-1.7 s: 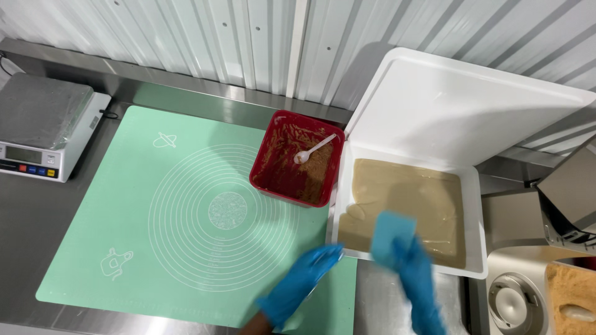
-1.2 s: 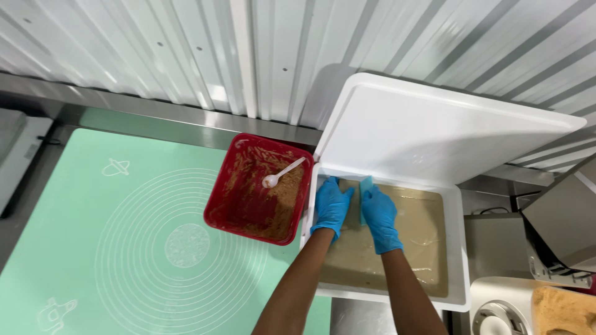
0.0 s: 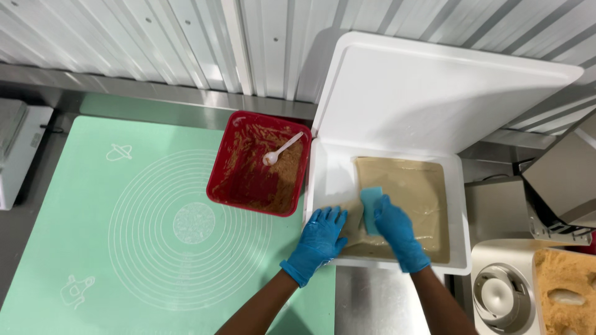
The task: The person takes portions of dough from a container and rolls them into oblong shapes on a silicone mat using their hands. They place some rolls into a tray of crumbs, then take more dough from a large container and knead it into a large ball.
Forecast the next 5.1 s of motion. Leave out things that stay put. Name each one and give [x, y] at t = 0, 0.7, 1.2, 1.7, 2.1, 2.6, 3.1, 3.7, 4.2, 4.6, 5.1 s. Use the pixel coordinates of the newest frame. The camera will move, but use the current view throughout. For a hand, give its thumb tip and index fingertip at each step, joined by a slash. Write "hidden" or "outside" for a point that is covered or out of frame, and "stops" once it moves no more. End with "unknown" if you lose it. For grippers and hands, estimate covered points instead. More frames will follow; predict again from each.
blue plastic dough scraper: [372, 208] [338, 206] hidden hidden hidden hidden hidden [232, 240] [203, 237] stops
white rectangular lid: [433, 96] [433, 96] [433, 96] [433, 96] [433, 96] [433, 96] [433, 96] [433, 96] [384, 109] [426, 156] [402, 130]
large lump of beige dough: [350, 221] [336, 228] [361, 245] [388, 201] [437, 195] [393, 135] [176, 205] [142, 185] [140, 195] stops
left hand: [347, 241]/[343, 210] [355, 279]/[349, 227] [356, 282]/[345, 227] [381, 264]/[357, 207] [357, 233]/[353, 222] [376, 309]/[366, 256] [113, 241]/[161, 215] [133, 179]/[147, 172] [150, 191]/[141, 171] [142, 218]/[135, 200] [270, 264]/[275, 251]
right hand: [378, 210]/[384, 202] [353, 212]/[342, 204] [354, 210]/[347, 218] [386, 204]/[375, 193] [417, 199]/[405, 178] [350, 146]/[338, 103] [183, 216]/[179, 190] [208, 237]/[213, 225] [382, 83]/[395, 41] [423, 167]/[427, 151] [396, 117]/[390, 97]

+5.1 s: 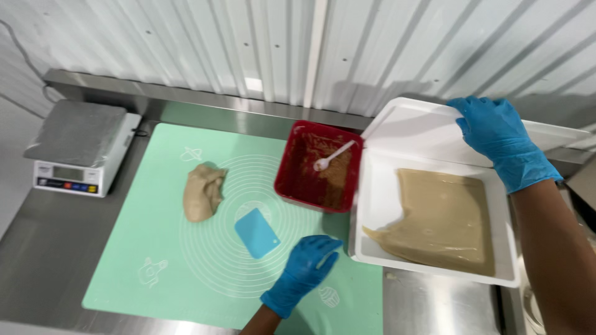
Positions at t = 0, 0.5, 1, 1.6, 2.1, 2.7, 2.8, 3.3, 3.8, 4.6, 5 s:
blue plastic dough scraper: [257, 234] [271, 233] [426, 234] [378, 212] [382, 228] [394, 216] [403, 206] [432, 218] [420, 198] [372, 194] [375, 190]
white rectangular lid: [461, 133] [463, 120] stops
small piece of beige dough: hidden hidden hidden hidden hidden [401, 210] [407, 198] [409, 176] [409, 176] [375, 185] [375, 179]
left hand: [334, 254]/[339, 241] [243, 239]/[244, 231] [323, 274]/[327, 266] [387, 240]/[387, 213] [375, 239]/[376, 209] [384, 230]/[373, 208] [384, 231]/[374, 208] [386, 230]/[377, 206] [388, 230]/[378, 206] [376, 199]/[351, 178] [371, 188]/[355, 179]
right hand: [458, 119]/[451, 101] [274, 237]/[289, 220] [422, 243]/[424, 239] [390, 228]/[391, 224] [395, 223]/[381, 208] [401, 220]/[396, 216] [406, 211]/[402, 207] [441, 224]/[449, 216] [428, 200]/[434, 188] [376, 193]/[372, 184] [384, 189]/[384, 176]

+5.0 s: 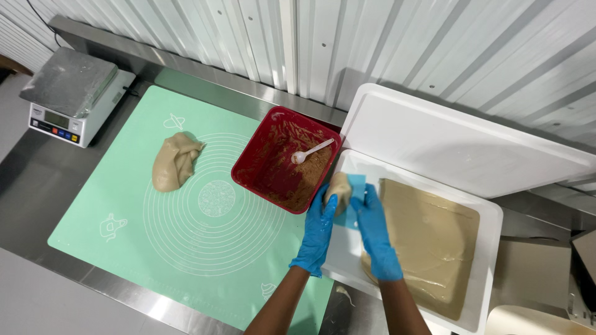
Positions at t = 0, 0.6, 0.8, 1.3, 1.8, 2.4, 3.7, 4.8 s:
blue plastic dough scraper: [351, 200] [406, 256] [330, 269] [246, 309] [247, 291] [243, 290] [149, 158] [149, 158]
white rectangular lid: [456, 141] [456, 141] [456, 141] [456, 141] [431, 204] [401, 233] stops
large lump of beige dough: [175, 161] [175, 161] [175, 161] [175, 161] [175, 161] [175, 161] [177, 167] [176, 145]
small piece of beige dough: [338, 190] [155, 204] [156, 163] [156, 163] [156, 163] [156, 163] hidden hidden
left hand: [334, 199]/[325, 186] [147, 214]/[138, 196] [126, 162]/[121, 146] [257, 274]/[263, 271] [247, 266]/[254, 262] [255, 257]/[262, 257] [178, 200]/[180, 188] [191, 148]/[195, 135]
right hand: [356, 201]/[362, 188] [414, 258]/[421, 241] [352, 259]/[355, 241] [444, 114]/[468, 82] [475, 237]/[471, 216] [346, 293]/[357, 262] [192, 155]/[199, 137] [192, 154]/[206, 143]

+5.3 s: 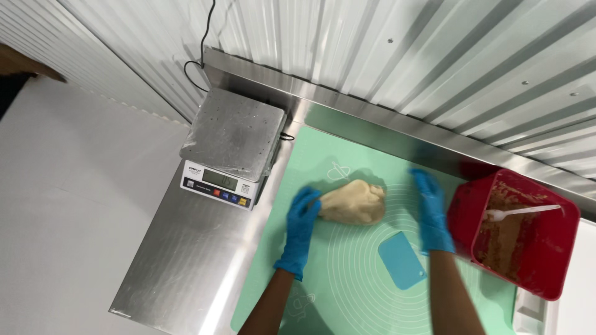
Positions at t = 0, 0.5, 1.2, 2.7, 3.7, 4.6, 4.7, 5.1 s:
large lump of beige dough: [354, 203] [358, 214] [352, 227] [358, 190] [364, 199] [364, 197] [358, 203] [354, 208]
left hand: [314, 199]/[310, 189] [339, 188]/[348, 180] [348, 224]/[349, 214] [331, 158]/[336, 150] [347, 169]/[346, 154] [346, 176]/[345, 161] [326, 173]/[323, 160] [367, 217]/[365, 192]
right hand: [421, 176]/[412, 171] [387, 242]/[387, 213] [355, 243]/[361, 221] [407, 173]/[406, 162] [390, 181]/[392, 166] [394, 179]/[382, 172] [423, 199]/[420, 188] [348, 214]/[364, 192]

